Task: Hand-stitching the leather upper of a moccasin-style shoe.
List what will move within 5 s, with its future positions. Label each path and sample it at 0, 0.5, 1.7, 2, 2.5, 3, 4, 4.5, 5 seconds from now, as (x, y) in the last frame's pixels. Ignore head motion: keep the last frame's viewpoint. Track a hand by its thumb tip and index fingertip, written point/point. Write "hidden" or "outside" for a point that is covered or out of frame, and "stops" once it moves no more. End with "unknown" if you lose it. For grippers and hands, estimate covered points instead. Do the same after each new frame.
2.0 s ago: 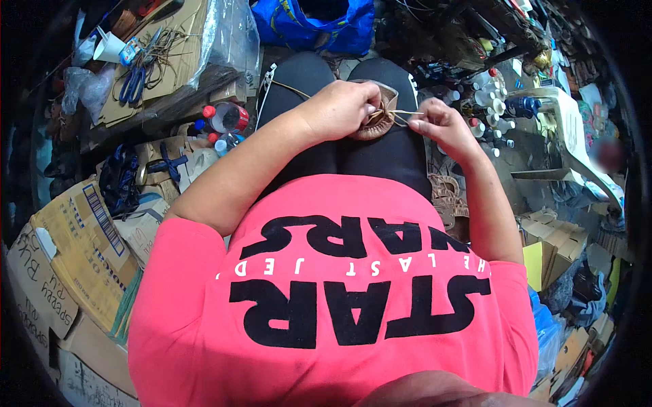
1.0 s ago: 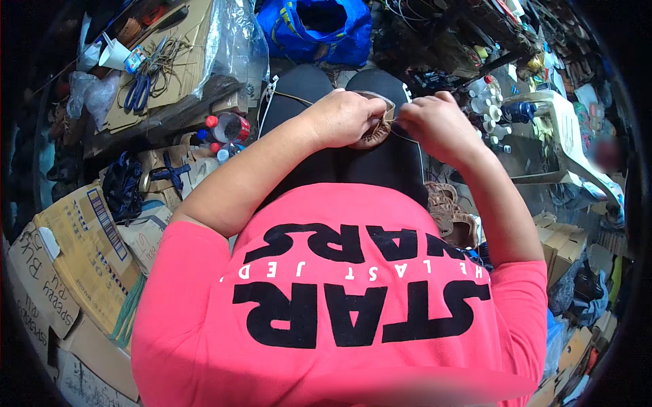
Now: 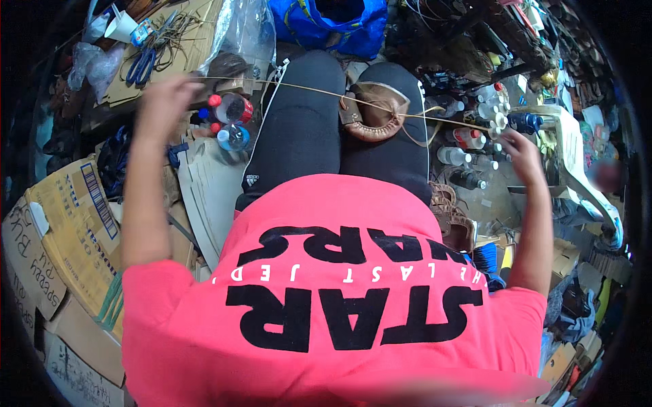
tan stitching lace: (382, 108) (374, 100) (388, 104) (379, 96) (406, 104) (406, 106) (401, 124) (399, 120) (406, 105)
left hand: (196, 90)/(193, 84) (330, 75)/(342, 65) (337, 74)/(338, 49) (242, 90)/(241, 95) (371, 93)/(379, 76) (397, 100)/(393, 99) (383, 117)/(396, 112) (366, 102)/(370, 83) (351, 38)/(376, 65)
right hand: (498, 141)/(497, 131) (470, 118)/(467, 95) (450, 107)/(458, 123) (523, 127)/(525, 139) (456, 111)/(446, 97) (411, 106)/(410, 100) (409, 118)/(401, 113) (416, 106)/(409, 108) (459, 82)/(444, 85)

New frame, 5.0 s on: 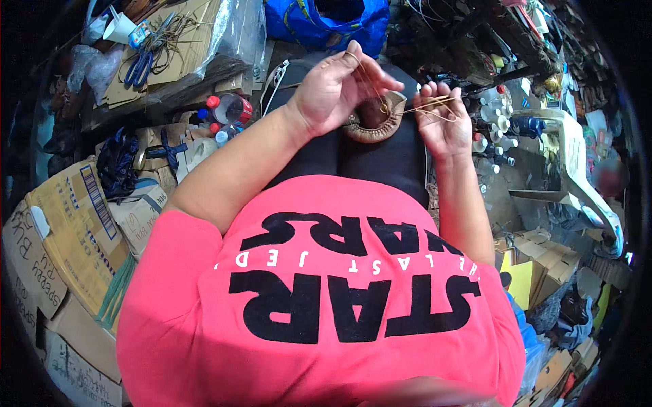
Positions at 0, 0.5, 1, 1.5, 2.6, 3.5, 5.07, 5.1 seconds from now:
tan stitching lace: (405, 110) (397, 115) (390, 113) (392, 122) (403, 132) (399, 130) (396, 122) (394, 123)
left hand: (350, 41)/(375, 68) (326, 41)/(318, 70) (330, 128)/(340, 102) (359, 140)/(365, 127) (395, 113)/(392, 112) (384, 114)/(397, 115) (385, 109)/(394, 104) (379, 104)/(390, 100)
right hand: (462, 86)/(446, 89) (479, 110)/(475, 132) (451, 99)/(452, 82) (393, 116)/(396, 124) (436, 147)/(438, 146) (416, 138)/(409, 125) (403, 127)/(400, 116) (404, 129)/(401, 117)

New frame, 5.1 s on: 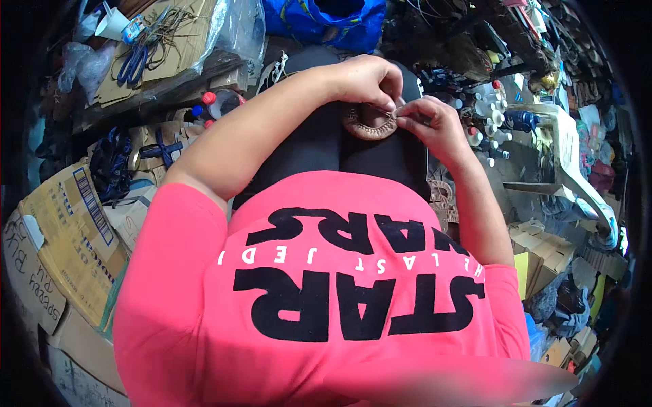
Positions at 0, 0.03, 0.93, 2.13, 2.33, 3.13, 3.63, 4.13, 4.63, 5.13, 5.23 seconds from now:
tan stitching lace: (397, 117) (396, 118) (392, 120) (396, 121) (401, 118) (397, 118) (304, 86) (380, 107) (384, 108) (408, 115) (407, 116)
left hand: (386, 104)/(394, 99) (379, 99)/(391, 95) (362, 107)/(375, 104) (377, 112)/(379, 106) (367, 109)/(367, 105) (355, 109)/(359, 105) (417, 132)/(408, 140) (113, 77)/(111, 70) (262, 78)/(258, 84) (389, 112)/(391, 99) (390, 113)/(389, 104)
right hand: (404, 122)/(401, 111) (405, 123)/(402, 112) (418, 128)/(399, 116) (402, 120)/(403, 118) (413, 121)/(412, 116) (417, 122)/(410, 118) (443, 74)/(422, 81) (518, 188)/(521, 179) (452, 131)/(454, 142) (423, 113)/(417, 106) (419, 115)/(413, 108)

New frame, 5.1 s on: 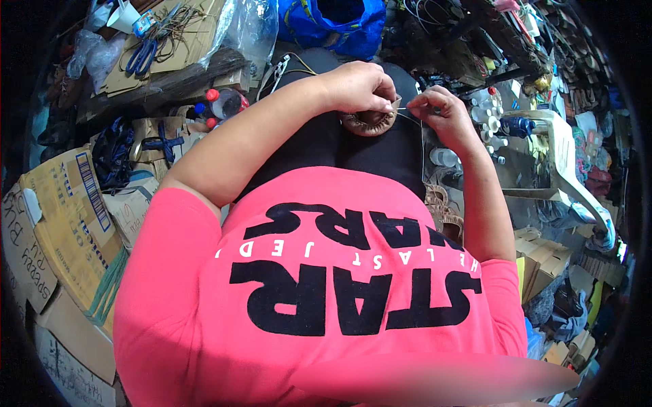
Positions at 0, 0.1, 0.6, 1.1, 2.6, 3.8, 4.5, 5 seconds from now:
tan stitching lace: (404, 115) (404, 116) (398, 120) (390, 121) (395, 118) (378, 110) (404, 124) (402, 125)
left hand: (386, 111)/(389, 100) (387, 113)/(386, 104) (382, 117)/(393, 115) (374, 115)/(388, 110) (268, 52)/(275, 44) (329, 113)/(325, 109) (391, 109)/(391, 108) (382, 112)/(395, 113)
right hand: (419, 113)/(413, 106) (415, 115)/(410, 108) (406, 130)/(402, 120) (404, 125)/(395, 121) (452, 149)/(447, 143) (402, 128)/(415, 135) (433, 137)/(433, 138) (419, 131)/(410, 121)

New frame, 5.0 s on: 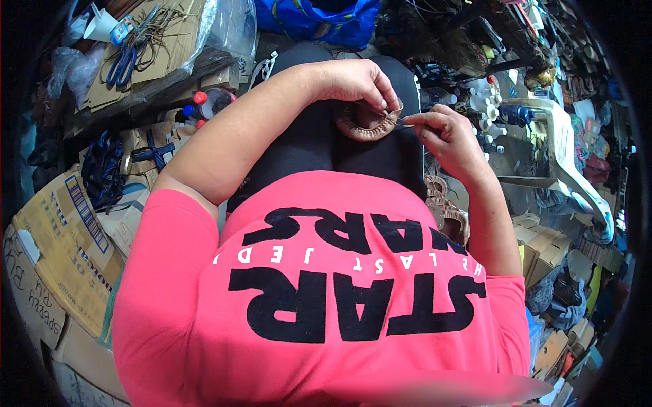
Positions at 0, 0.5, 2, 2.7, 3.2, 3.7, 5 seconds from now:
tan stitching lace: (403, 124) (399, 119) (385, 116) (383, 116) (383, 116) (387, 115) (400, 114)
left hand: (382, 111)/(395, 110) (388, 108)/(397, 110) (351, 114)/(358, 108) (356, 108)/(369, 108) (365, 106)/(375, 105) (362, 110)/(367, 103) (371, 111)/(369, 106)
right hand: (422, 131)/(412, 120) (414, 129)/(406, 118) (408, 136)/(396, 121) (417, 128)/(395, 117) (409, 126)/(391, 113) (395, 124)/(389, 112) (418, 116)/(421, 111)

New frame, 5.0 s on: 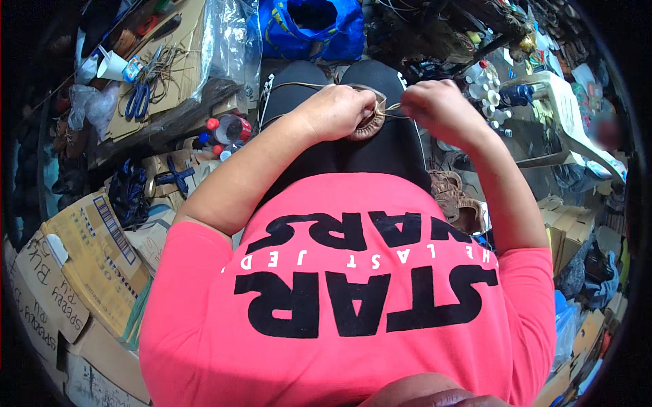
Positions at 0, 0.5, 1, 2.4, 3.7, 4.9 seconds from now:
brown leather moccasin upper: (370, 116) (360, 112) (360, 112) (362, 120) (361, 125) (356, 110)
tan stitching lace: (392, 111) (383, 108) (380, 108) (395, 110) (380, 117) (389, 109)
left hand: (364, 113)/(363, 109) (297, 93)/(299, 93) (204, 109)/(201, 105) (380, 109)/(377, 108) (369, 115)/(378, 106) (310, 53)/(308, 86)
right hand: (408, 109)/(411, 104) (457, 96)/(454, 96) (484, 127)/(482, 118) (401, 109)/(396, 106) (389, 121)/(383, 118) (443, 75)/(443, 100)

